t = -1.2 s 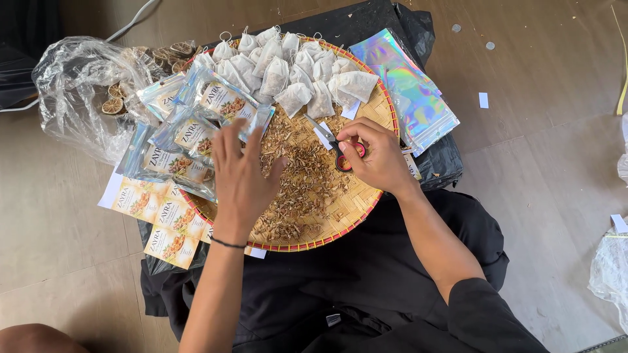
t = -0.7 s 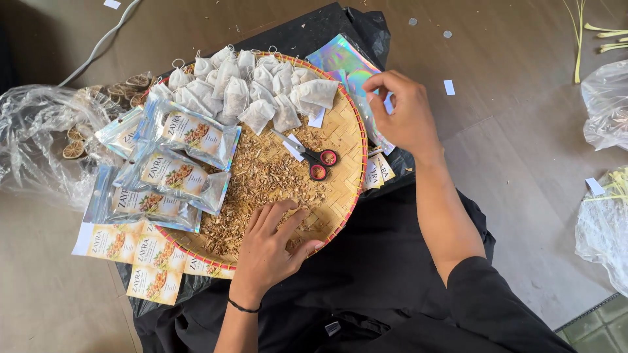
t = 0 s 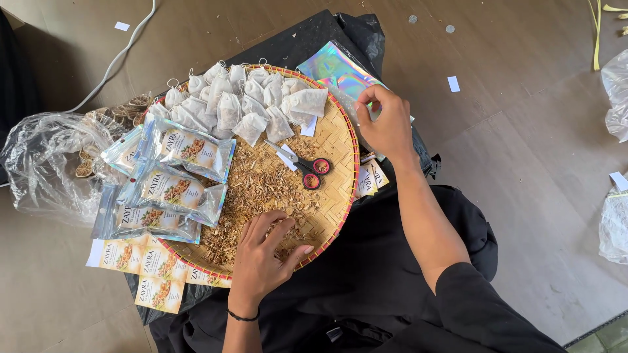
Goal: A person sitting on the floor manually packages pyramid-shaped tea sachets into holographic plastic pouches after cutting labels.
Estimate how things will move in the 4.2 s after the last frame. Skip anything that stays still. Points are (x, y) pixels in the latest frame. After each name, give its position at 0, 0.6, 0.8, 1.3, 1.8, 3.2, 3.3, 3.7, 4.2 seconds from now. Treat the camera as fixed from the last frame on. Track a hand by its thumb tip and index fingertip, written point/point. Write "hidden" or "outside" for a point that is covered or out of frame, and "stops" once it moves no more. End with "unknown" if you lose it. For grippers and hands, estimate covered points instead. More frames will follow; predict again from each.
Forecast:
small clear plastic bag: (348, 106) (290, 186) (278, 221) (262, 208) (258, 193) (236, 200) (237, 200) (248, 205) (252, 204)
white tea sachet: (250, 127) (250, 127) (250, 127) (250, 127) (250, 127) (251, 129) (252, 129) (280, 182) (261, 194)
left hand: (311, 245)/(294, 224) (270, 224)/(253, 203) (267, 222)/(262, 212) (252, 212)/(254, 217) (265, 213)/(258, 189) (247, 223)/(244, 194) (246, 219)/(248, 194) (256, 223)/(266, 197) (261, 219)/(272, 191)
right hand: (360, 108)/(362, 108) (303, 165)/(297, 169) (272, 198)/(265, 206) (265, 200)/(250, 192) (262, 196)/(257, 202) (261, 130)/(258, 123) (263, 131)/(259, 128) (282, 181)/(287, 175) (271, 188)/(265, 192)

